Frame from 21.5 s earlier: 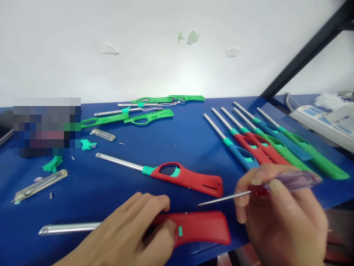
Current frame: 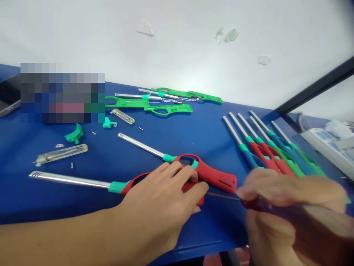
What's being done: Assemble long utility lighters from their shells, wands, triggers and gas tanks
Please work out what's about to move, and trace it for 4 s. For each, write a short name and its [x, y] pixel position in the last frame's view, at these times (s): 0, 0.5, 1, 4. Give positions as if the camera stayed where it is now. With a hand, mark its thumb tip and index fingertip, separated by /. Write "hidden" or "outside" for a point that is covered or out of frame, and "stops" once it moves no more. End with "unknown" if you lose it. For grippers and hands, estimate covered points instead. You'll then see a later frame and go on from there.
red utility lighter: [136, 186] [140, 187] [135, 187] [181, 190]
small screwdriver with purple and red handle: [252, 203] [250, 200] [248, 198] outside
left hand: [195, 199]/[205, 193] [197, 207]/[201, 191] [201, 205]/[202, 193] [190, 156]/[187, 168]

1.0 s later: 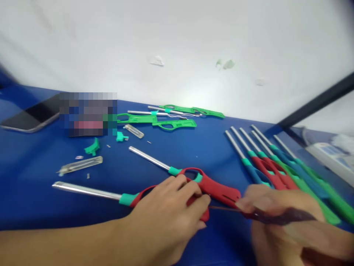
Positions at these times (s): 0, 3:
red utility lighter: [145, 198] [189, 202]
small screwdriver with purple and red handle: [252, 213] outside
left hand: [208, 220]/[208, 208] [197, 170]/[194, 182]
right hand: [272, 225]/[269, 239] outside

